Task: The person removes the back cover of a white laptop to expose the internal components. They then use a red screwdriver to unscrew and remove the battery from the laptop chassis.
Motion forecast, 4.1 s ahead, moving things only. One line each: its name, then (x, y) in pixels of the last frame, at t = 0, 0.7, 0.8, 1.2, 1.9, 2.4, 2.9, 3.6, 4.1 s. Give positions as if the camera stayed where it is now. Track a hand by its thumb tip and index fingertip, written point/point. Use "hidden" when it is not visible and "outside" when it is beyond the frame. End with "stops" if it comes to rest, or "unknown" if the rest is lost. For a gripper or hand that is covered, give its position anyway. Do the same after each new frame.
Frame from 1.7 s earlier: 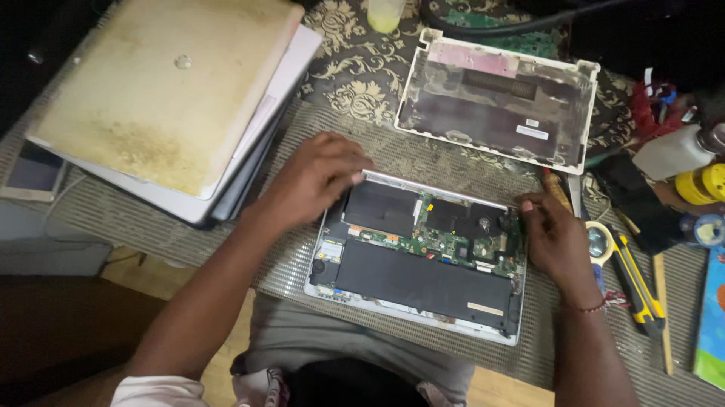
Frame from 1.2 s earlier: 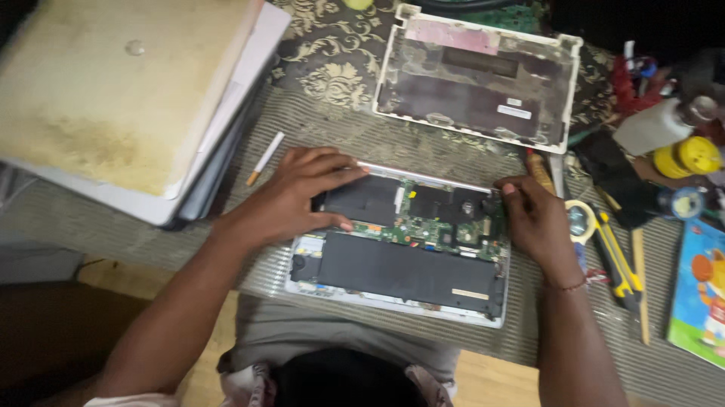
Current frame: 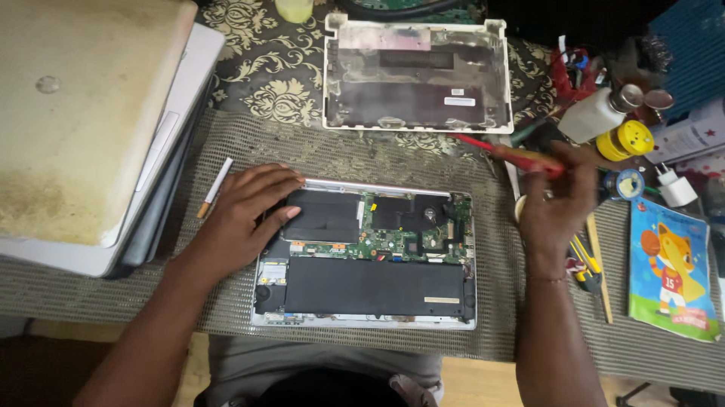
red screwdriver: (512, 155) (525, 169) (522, 173) stops
left hand: (296, 213)/(304, 182) (281, 190)/(279, 167) (270, 185)/(267, 163) (213, 239)/(201, 213) (246, 233)/(202, 205) (245, 246)/(211, 210) (288, 284)/(269, 212) (307, 321)/(314, 252) (303, 318)/(310, 249)
right hand: (540, 167)/(555, 145) (565, 168)/(586, 158) (563, 173)/(582, 167) (553, 176)/(538, 172) (549, 178)/(535, 175) (553, 175)/(544, 175) (551, 176)/(540, 177) (556, 176)/(544, 174) (556, 174)/(558, 162)

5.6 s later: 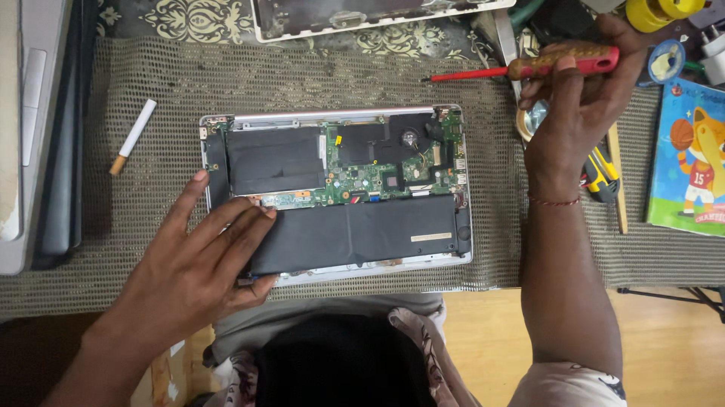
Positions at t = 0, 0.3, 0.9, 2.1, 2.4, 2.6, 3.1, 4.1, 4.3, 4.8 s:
left hand: (284, 273)/(272, 213) (282, 273)/(270, 211) (250, 268)/(220, 190) (205, 219)/(187, 170) (254, 202)/(229, 133) (275, 197)/(261, 130) (277, 193)/(273, 139) (276, 200)/(276, 139) (216, 174)/(215, 127) (222, 289)/(192, 204)
right hand: (567, 55)/(602, 30) (567, 55)/(601, 28) (565, 53)/(599, 26) (560, 58)/(541, 61) (563, 56)/(569, 52) (561, 52)/(595, 15) (566, 49)/(601, 17) (562, 51)/(597, 17) (560, 57)/(535, 66) (560, 84)/(541, 87)

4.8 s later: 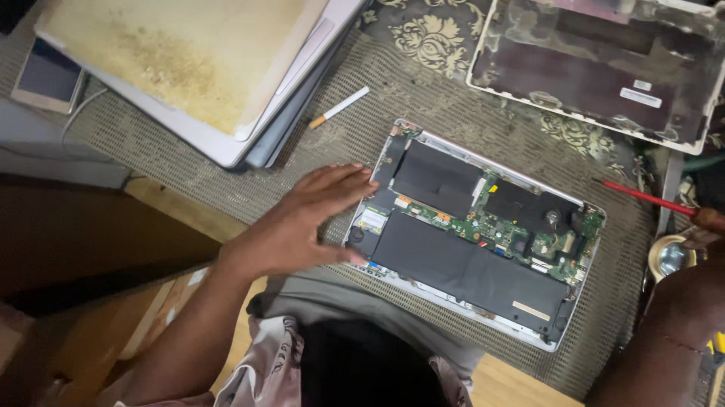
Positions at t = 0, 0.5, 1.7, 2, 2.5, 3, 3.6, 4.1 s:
red screwdriver: (693, 213) (685, 211) (700, 255) (652, 266) (634, 265) (632, 264) (633, 268) (623, 265)
left hand: (362, 260)/(375, 182) (350, 258)/(355, 214) (376, 256)/(375, 185) (366, 277)/(381, 196) (361, 275)/(374, 200) (363, 273)/(378, 210) (399, 269)/(409, 216) (408, 287)/(416, 219)
right hand: (714, 238)/(691, 231) (714, 231)/(701, 222) (710, 286)/outside (668, 293)/(673, 291) (623, 299)/(628, 280) (627, 312)/(647, 300) (629, 314)/(646, 300) (620, 314)/(638, 300)

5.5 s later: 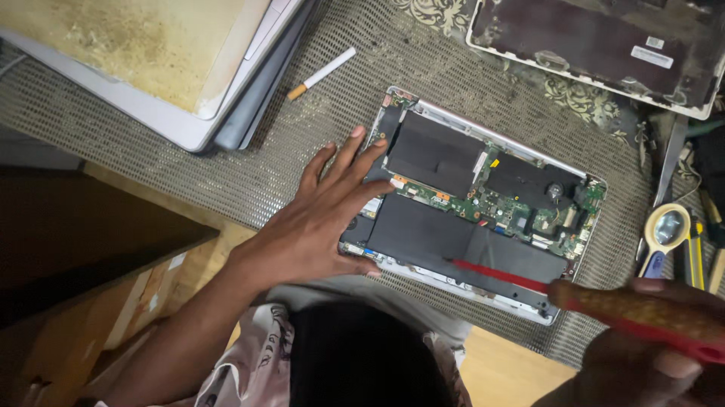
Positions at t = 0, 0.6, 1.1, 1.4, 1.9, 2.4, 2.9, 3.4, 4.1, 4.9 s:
red screwdriver: (583, 300) (594, 305) (692, 291) (669, 277) (651, 271) (720, 356) (692, 378) (664, 358) (651, 356) (658, 347)
left hand: (380, 279)/(394, 190) (364, 243)/(394, 195) (366, 218)/(393, 195) (374, 217)/(401, 188) (381, 208)/(403, 192) (389, 207)/(401, 191) (389, 206)/(405, 190) (381, 211)/(402, 191) stops
right hand: (697, 351)/(642, 308) (719, 346)/(653, 312) outside outside outside outside outside outside (654, 363)/outside (660, 377)/(667, 337)

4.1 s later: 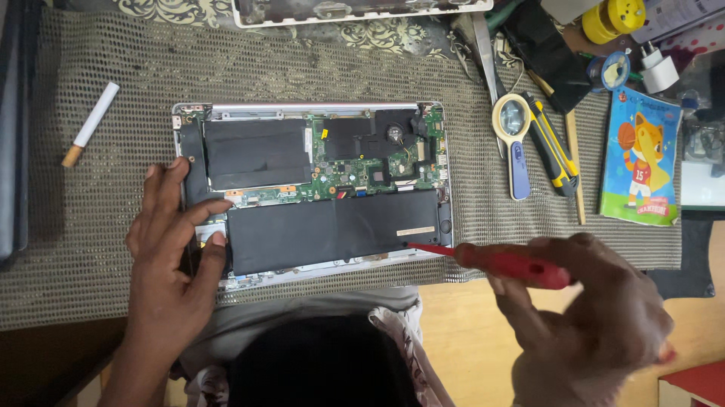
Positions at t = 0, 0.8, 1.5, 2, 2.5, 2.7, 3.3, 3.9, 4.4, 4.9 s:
red screwdriver: (485, 258) (471, 253) (466, 249) (476, 252) (477, 255) (480, 255) (476, 254) (474, 251) (476, 254) (482, 252)
right hand: (489, 263)/(541, 257) (483, 279)/(472, 241) (480, 268)/(470, 242) (500, 274)/(484, 243) (498, 267)/(484, 247) (487, 277)/(488, 244) (497, 280)/(476, 244) (492, 272)/(476, 247) (501, 275)/(481, 250) (509, 269)/(489, 246)

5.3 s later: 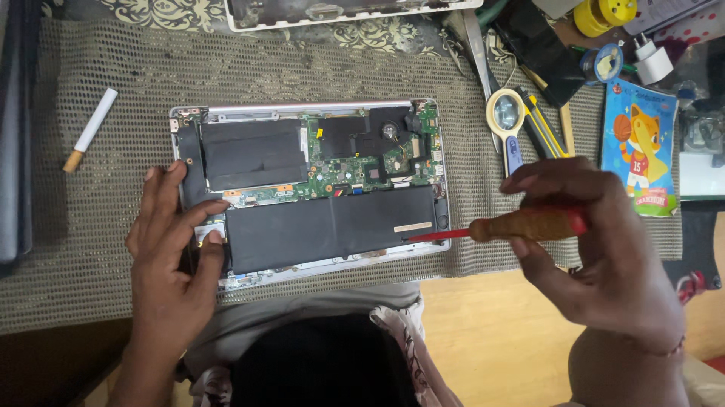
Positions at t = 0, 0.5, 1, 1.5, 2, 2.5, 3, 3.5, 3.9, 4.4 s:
red screwdriver: (498, 227) (501, 216) (550, 219) (533, 197) (494, 101) (427, 49) (411, 57) (571, 78) outside hidden
left hand: (213, 237)/(226, 210) (213, 237)/(225, 210) (214, 237)/(224, 206) (218, 235)/(229, 203) (214, 174)/(218, 145) (292, 81)/(292, 52) (305, 82)/(310, 74) (275, 75)/(282, 66) (276, 74)/(280, 76) (279, 79)/(287, 76)
right hand: (517, 234)/(534, 189) (519, 218)/(537, 182) (579, 222)/(615, 199) (574, 196)/(611, 178) (539, 98)/(571, 83) (476, 29)/(494, 9) (454, 43)/(466, 26) (626, 10)/outside outside outside

